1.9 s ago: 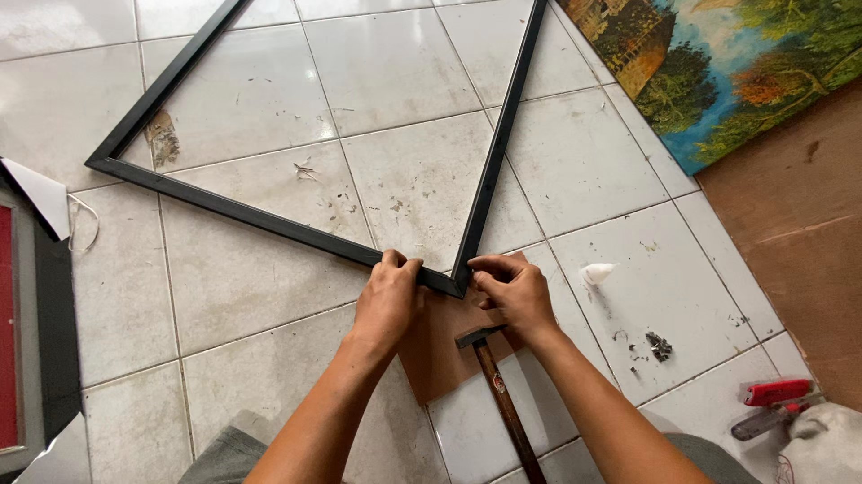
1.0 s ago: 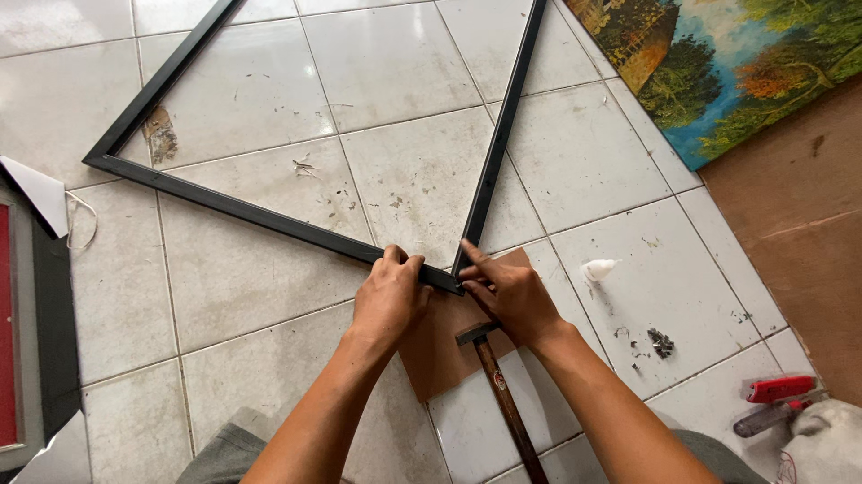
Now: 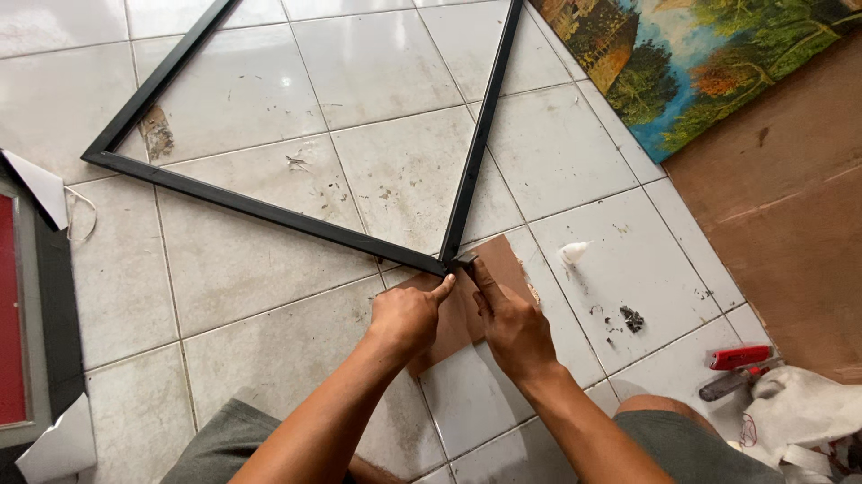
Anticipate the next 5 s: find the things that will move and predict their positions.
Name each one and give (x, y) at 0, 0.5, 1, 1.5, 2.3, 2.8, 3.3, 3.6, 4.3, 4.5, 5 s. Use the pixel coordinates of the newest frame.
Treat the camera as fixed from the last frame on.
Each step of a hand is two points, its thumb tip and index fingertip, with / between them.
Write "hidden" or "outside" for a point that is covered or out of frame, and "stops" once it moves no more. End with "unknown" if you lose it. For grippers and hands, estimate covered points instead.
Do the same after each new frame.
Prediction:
black picture frame: (334, 74) (334, 74) (334, 74) (334, 74) (334, 74) (334, 74) (314, 56) (290, 30) (323, 35) (330, 37) (349, 43)
wooden-handled hammer: (497, 321) (501, 303) (489, 313) (486, 318) (502, 322) (491, 390) stops
left hand: (421, 317)/(447, 281) (423, 316)/(450, 282) (427, 316)/(452, 285) (426, 311)/(452, 286) (421, 312)/(447, 282) (402, 283)/(412, 289) (367, 205)/(354, 181) (358, 197)/(337, 177) (354, 196)/(336, 176) (363, 230)/(369, 208) (396, 256)/(418, 242)
right hand: (478, 295)/(471, 261) (478, 271)/(482, 232) (464, 293)/(457, 256) (462, 292)/(459, 259) (474, 291)/(479, 283) (437, 369)/(456, 365) (356, 251)/(340, 230) (401, 199)/(375, 195) (389, 219)/(376, 193) (459, 233)/(450, 201) (446, 329)/(456, 271)

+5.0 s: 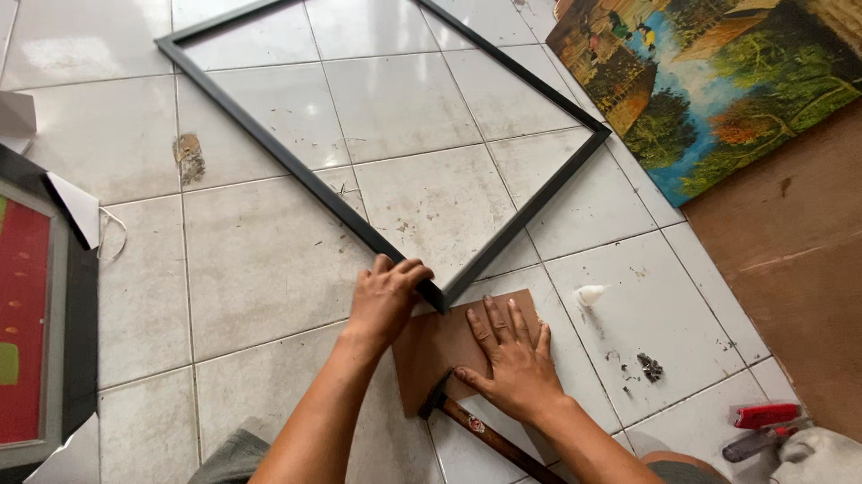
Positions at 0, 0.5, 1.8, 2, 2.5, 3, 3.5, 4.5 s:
small metal nail: hidden hidden hidden (620, 364) (530, 334) (473, 302) stops
left hand: (409, 292)/(431, 279) (442, 306)/(452, 298) (477, 366)/(479, 320) (474, 369)/(473, 323) (472, 370)/(473, 319) (474, 370)/(472, 323) (476, 369)/(472, 323) (457, 347)/(470, 320)
right hand: (456, 370)/(468, 310) (453, 370)/(485, 310) (629, 373)/(632, 361) (622, 370)/(622, 359) (529, 334)/(530, 328) (478, 305)/(476, 299) (472, 309)/(474, 299) (477, 409)/(478, 388)

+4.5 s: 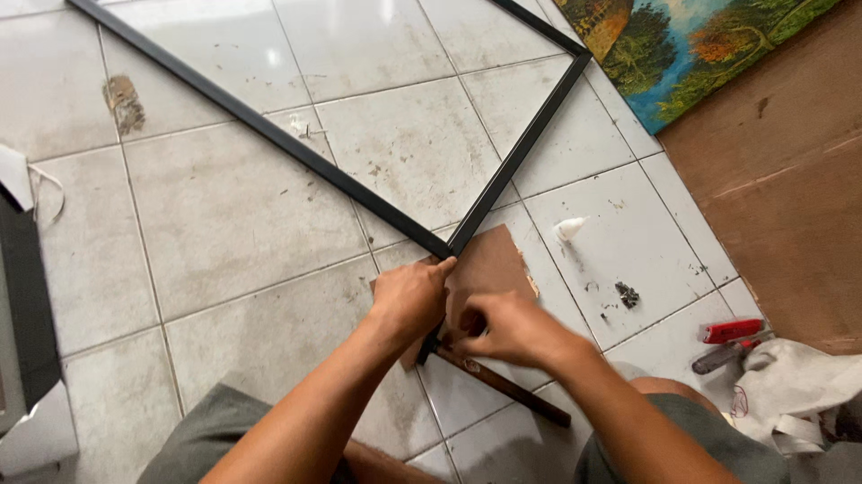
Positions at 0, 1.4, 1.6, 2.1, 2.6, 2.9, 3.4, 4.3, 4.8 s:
wooden-handled hammer: (490, 378) (498, 299) (506, 291) (506, 289) (496, 296) (564, 325) (564, 338) stops
small metal nail: hidden hidden hidden hidden hidden hidden hidden (493, 247) (453, 246)
left hand: (440, 291)/(451, 263) (430, 286)/(452, 267) (432, 284)/(453, 266) (433, 286)/(454, 266) (432, 288)/(451, 265) (454, 298)/(456, 259) (458, 293)/(453, 287) (428, 284)/(427, 227) (424, 291)/(425, 230)
right hand: (462, 347)/(462, 327) (469, 278)/(459, 240) (474, 257)/(464, 214) (479, 263)/(478, 221) (469, 277)/(458, 240) (533, 278)/(528, 288) (606, 307)/(606, 296) (496, 258)/(491, 234) (456, 251)/(452, 240)

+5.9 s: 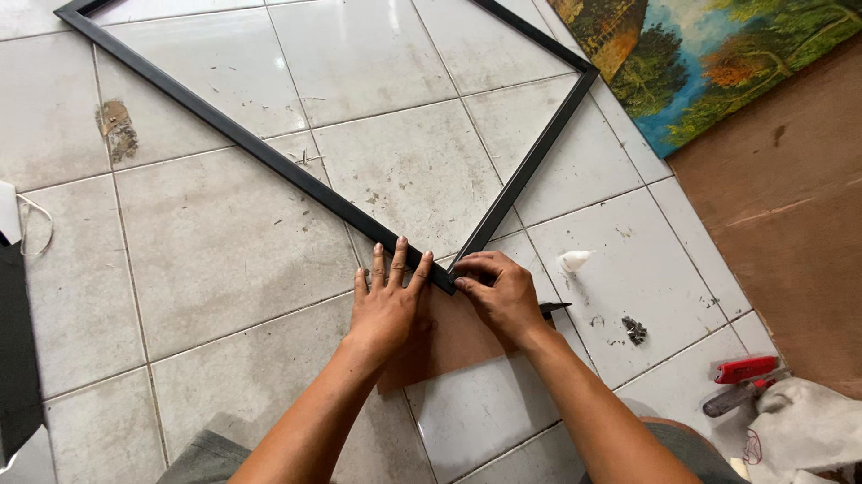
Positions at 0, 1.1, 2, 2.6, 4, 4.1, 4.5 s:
black picture frame: (341, 47) (341, 47) (341, 47) (341, 47) (255, 15) (264, 8) outside
wooden-handled hammer: (558, 339) (519, 332) (504, 330) (499, 332) (505, 393) stops
left hand: (427, 327)/(428, 255) (431, 324)/(434, 279) (430, 323)/(436, 280) (429, 323)/(436, 282) (301, 205)/(285, 196) (300, 207)/(283, 197) (295, 210)/(280, 194)
right hand: (455, 281)/(454, 264) (482, 295)/(490, 251) (467, 294)/(466, 265) (461, 303)/(466, 265) (370, 206)/(337, 176) (398, 178)/(364, 158) (316, 156)/(289, 117)

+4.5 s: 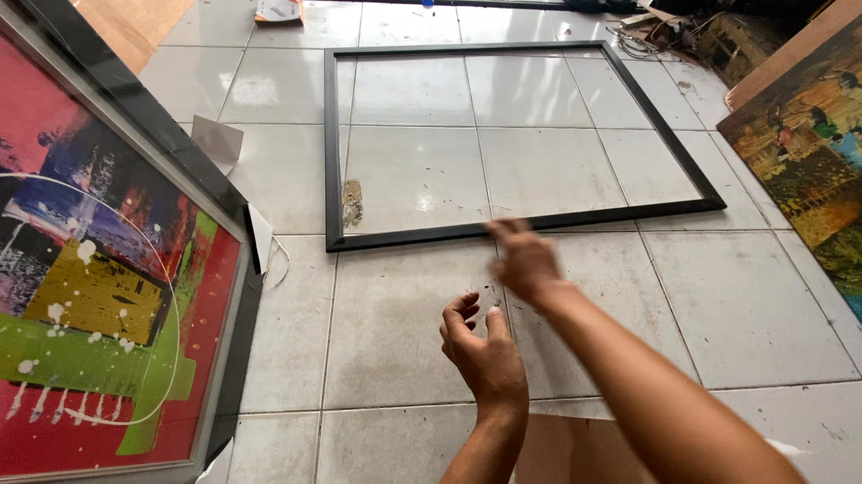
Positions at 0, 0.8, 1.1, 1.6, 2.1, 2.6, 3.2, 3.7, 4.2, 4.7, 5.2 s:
black picture frame: (493, 126) (521, 176) (533, 174) (541, 182) (516, 180) (504, 180) (502, 179) (495, 186) stops
small brown board: (579, 454) (579, 454) (588, 483) outside outside outside outside outside stops
left hand: (490, 316)/(478, 297) (527, 376)/(532, 348) (481, 387)/(497, 381) (491, 403)/(522, 406) (545, 427)/(552, 422) (555, 428)/(567, 422) (567, 430)/(577, 421) (576, 454)/(584, 439) (609, 456)/(616, 441) (579, 439)/(591, 425) (574, 432)/(577, 418)
right hand: (497, 262)/(484, 224) (626, 384)/(620, 350) outside/(613, 437) outside/(597, 433) outside/(596, 441) outside/(618, 426) outside/(625, 430) outside/(666, 450) outside outside outside

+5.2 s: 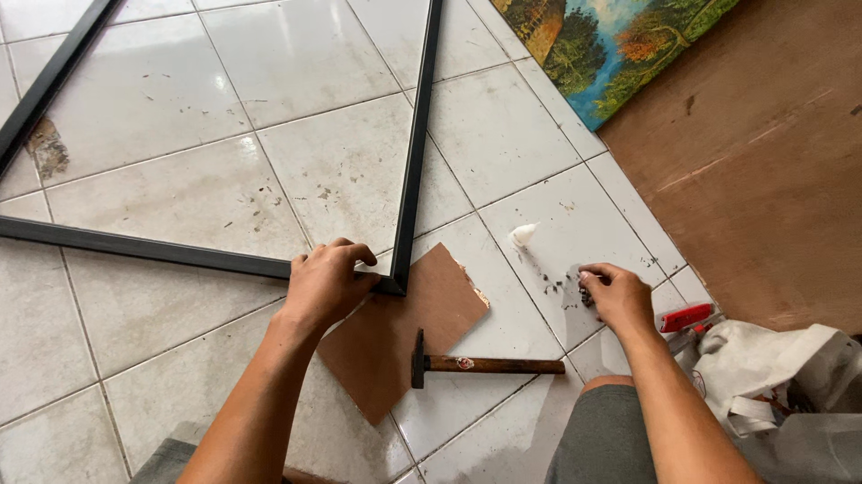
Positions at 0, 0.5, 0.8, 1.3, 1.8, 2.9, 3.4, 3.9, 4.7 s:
wooden-handled hammer: (482, 364) (482, 364) (482, 364) (482, 364) (482, 364) (479, 363) (457, 325) (458, 315) (461, 314)
small metal nail: hidden (563, 273) (488, 259) (394, 266) (391, 272) (389, 282) (389, 282) (389, 282) hidden
left hand: (372, 280)/(374, 268) (371, 281)/(373, 267) (367, 276)/(356, 242) (376, 285)/(342, 231) (379, 284)/(339, 230) (380, 285)/(340, 232) (383, 287)/(334, 229) stops
right hand: (586, 277)/(583, 268) (568, 276)/(570, 272) (498, 265)/(489, 252) (399, 265)/(391, 259) (398, 275)/(396, 271) (455, 374)/(446, 352) (423, 298)/(408, 265) (420, 284)/(415, 250) (419, 279)/(412, 242)

